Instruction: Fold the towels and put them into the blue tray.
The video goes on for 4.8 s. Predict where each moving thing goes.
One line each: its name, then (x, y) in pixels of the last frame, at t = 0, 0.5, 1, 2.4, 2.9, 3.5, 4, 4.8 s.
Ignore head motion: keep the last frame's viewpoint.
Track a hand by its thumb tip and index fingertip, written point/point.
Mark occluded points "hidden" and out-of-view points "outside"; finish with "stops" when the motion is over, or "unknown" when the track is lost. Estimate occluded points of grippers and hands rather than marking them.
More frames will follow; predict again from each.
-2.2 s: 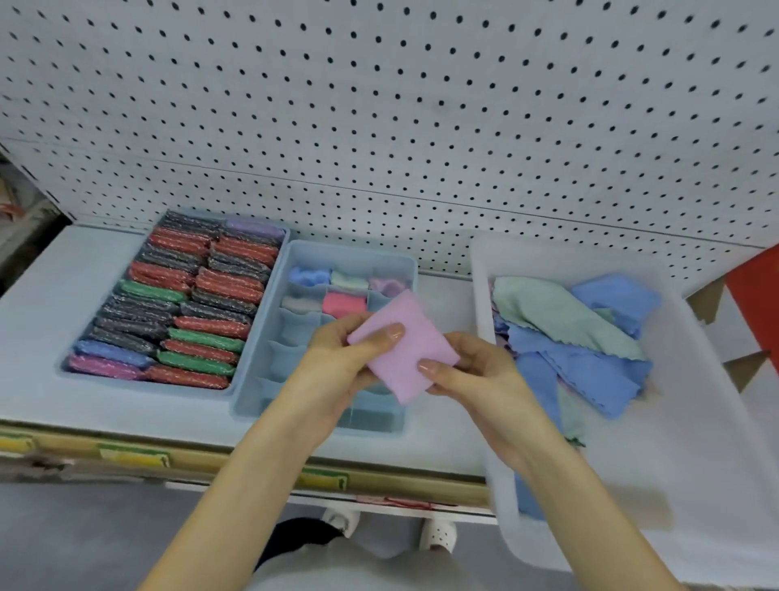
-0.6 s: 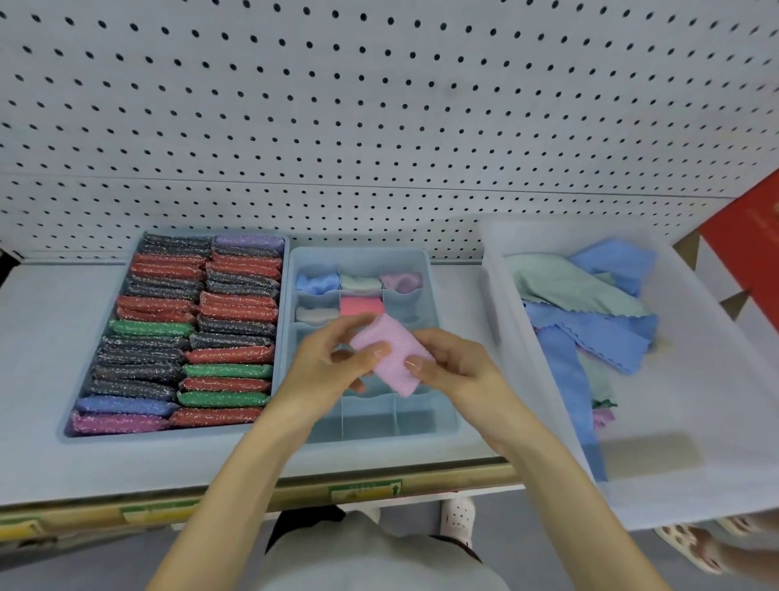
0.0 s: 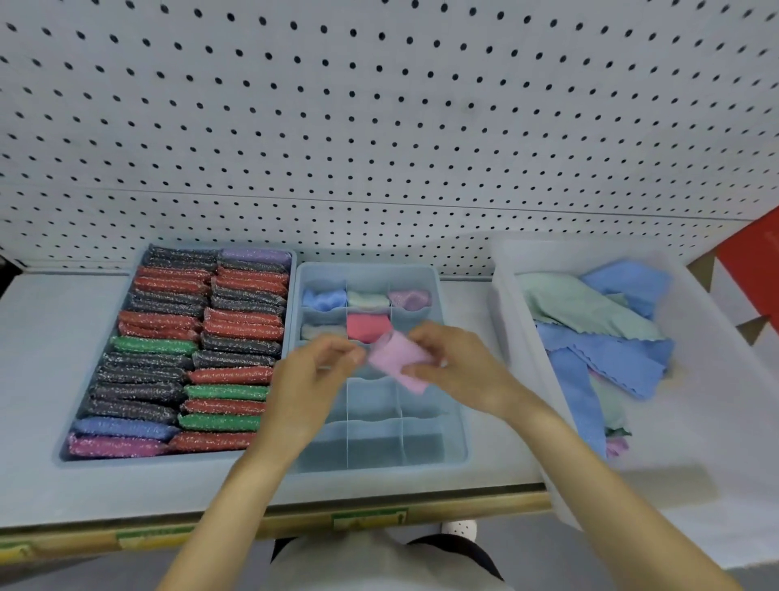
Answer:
pink towel: (399, 361) (404, 323) (410, 330) (433, 335) stops
blue towel: (615, 357) (615, 357) (615, 357) (580, 354) outside outside outside outside
left hand: (363, 354)/(367, 353) (300, 353)/(309, 362) (297, 352)/(308, 364) (602, 352)/(581, 362) outside outside (755, 307)/outside outside
right hand: (406, 370)/(402, 355) (427, 315)/(406, 311) (408, 320)/(414, 320) (615, 364)/(621, 357) outside outside outside outside

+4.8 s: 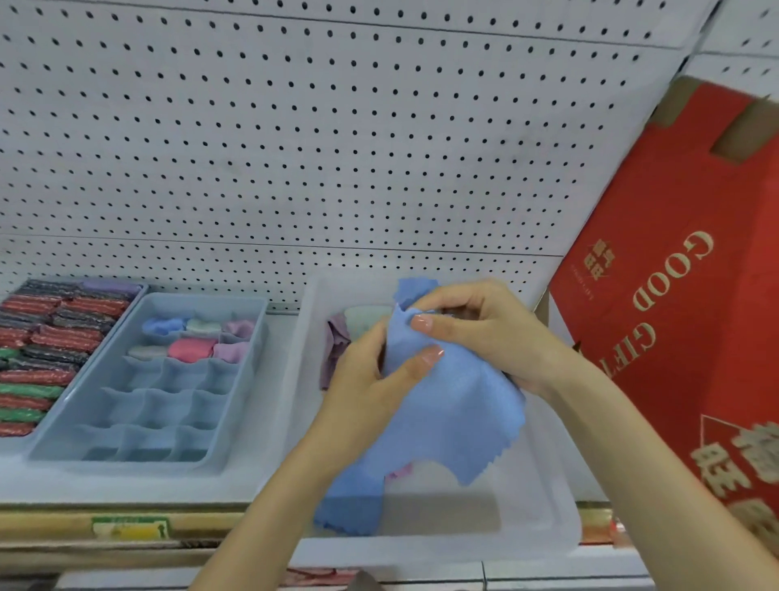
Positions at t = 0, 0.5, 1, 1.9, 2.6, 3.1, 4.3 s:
blue towel: (450, 396) (413, 388) (394, 367) (390, 342) (425, 340) (409, 347) (426, 286)
left hand: (443, 350)/(442, 332) (377, 333)/(409, 341) (364, 324)/(392, 308) (367, 318)/(386, 323) (393, 237)/(393, 266) (419, 261)/(437, 283) (442, 304)/(467, 278)
right hand: (411, 323)/(400, 327) (449, 375)/(467, 350) (438, 333)/(454, 342) (442, 298)/(429, 318) (447, 314)/(466, 304) (406, 257)/(439, 252) (466, 181)/(480, 175)

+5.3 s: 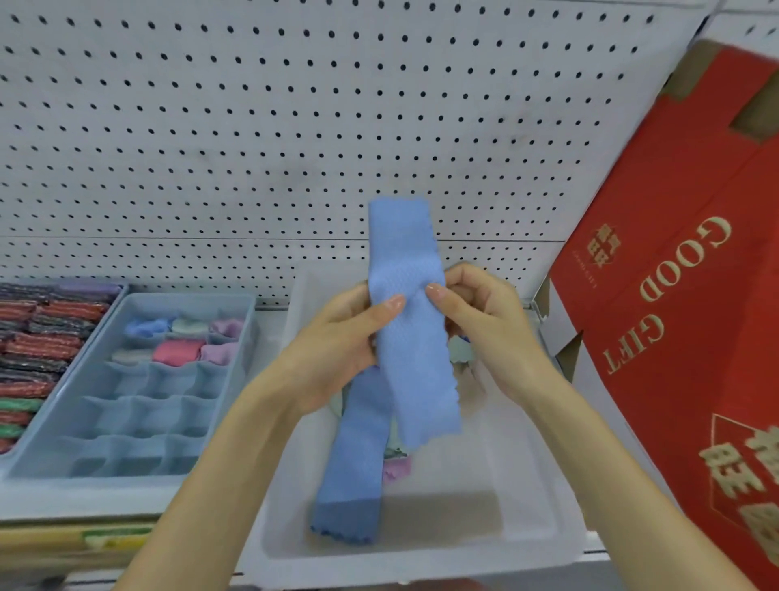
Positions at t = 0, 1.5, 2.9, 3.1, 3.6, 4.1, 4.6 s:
blue towel: (411, 319) (364, 305) outside (5, 362) (3, 344) (27, 336) (32, 342)
left hand: (398, 301)/(424, 297) (357, 294)/(366, 287) (6, 357)/(38, 345) outside/(24, 342) outside/(8, 327) (1, 336)/(32, 332) (13, 344)/(36, 326)
right hand: (427, 288)/(429, 300) (367, 294)/(389, 235) (32, 395)/outside (4, 372)/(48, 333) (36, 331)/(48, 322) (67, 317)/(74, 322) (69, 318)/(52, 337)

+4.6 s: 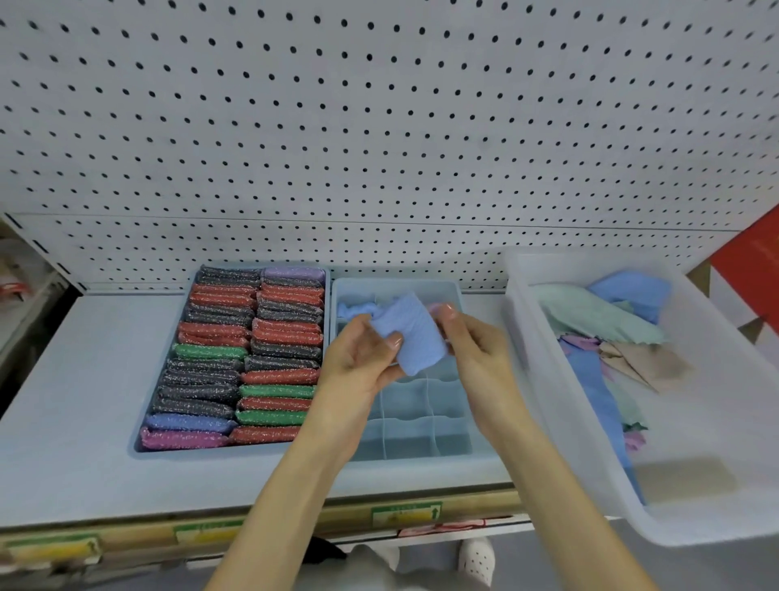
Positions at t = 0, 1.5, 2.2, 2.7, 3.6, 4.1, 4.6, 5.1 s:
blue towel: (410, 333) (355, 361) (358, 374) stops
blue towel: (600, 408) (600, 408) (600, 408) (600, 408) (681, 361) outside outside outside
left hand: (399, 335)/(404, 317) (300, 366)/(329, 372) (320, 351)/(343, 366) (614, 369)/(613, 377) (678, 328)/(661, 311) outside/(777, 293) outside outside
right hand: (440, 309)/(416, 327) (353, 355)/(350, 343) (373, 341)/(370, 359) (637, 399)/(628, 388) (694, 329)/(706, 317) outside outside outside

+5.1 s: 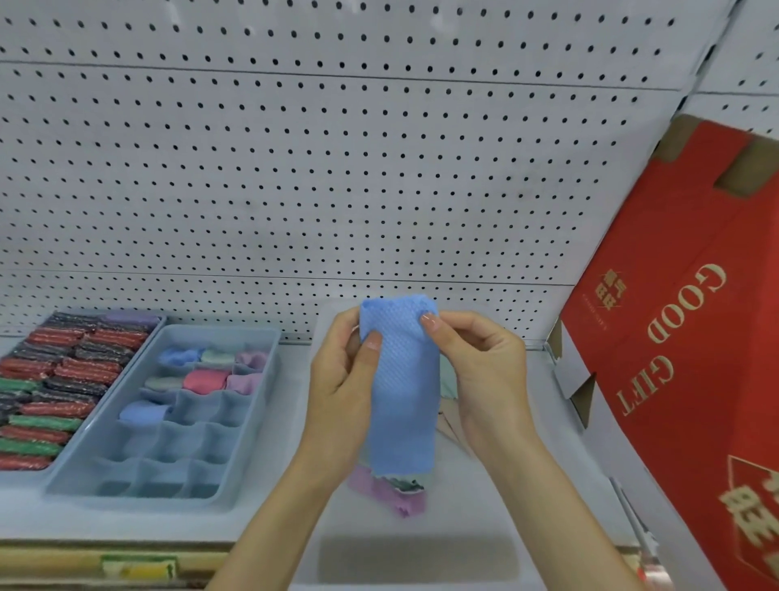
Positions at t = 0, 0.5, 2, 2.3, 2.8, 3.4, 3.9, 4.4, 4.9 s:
blue towel: (400, 384) (400, 388) (425, 433) (411, 440) (413, 432) (425, 416) (406, 415) (386, 407) (332, 397)
left hand: (374, 330)/(392, 317) (388, 330)/(398, 341) (409, 389)/(422, 403) (398, 394)/(401, 405) (381, 392)/(374, 378) (410, 387)/(407, 390) (422, 403)/(431, 389) (381, 423)/(393, 404) (326, 387)/(324, 379)
right hand: (423, 320)/(423, 320) (414, 321)/(424, 324) (415, 337)/(441, 376) (410, 360)/(419, 390) (433, 391)/(429, 373) (429, 380)/(422, 375) (424, 356)/(413, 370) (397, 415)/(391, 401) (346, 408)/(349, 390)

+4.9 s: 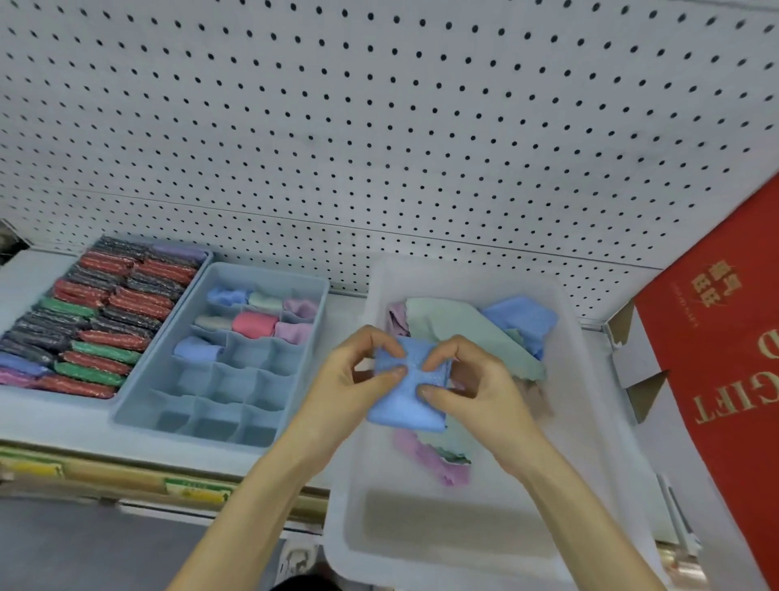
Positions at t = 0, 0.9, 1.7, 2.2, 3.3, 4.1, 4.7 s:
blue towel: (409, 384) (214, 339) (159, 364) (162, 379) (229, 353) (245, 354) (245, 354)
light green towel: (448, 440) (448, 440) (448, 440) (448, 440) (448, 440) (430, 412) (506, 397)
left hand: (403, 372)/(401, 363) (182, 323)/(220, 316) (141, 370)/(165, 359) (157, 373)/(158, 352) (140, 350)/(164, 343) (382, 372)/(401, 375) (495, 369)/(496, 304)
right hand: (419, 392)/(426, 377) (238, 333)/(242, 331) (146, 364)/(168, 346) (164, 383)/(167, 361) (229, 346)/(242, 361) (448, 428)/(461, 427) (514, 327)/(501, 325)

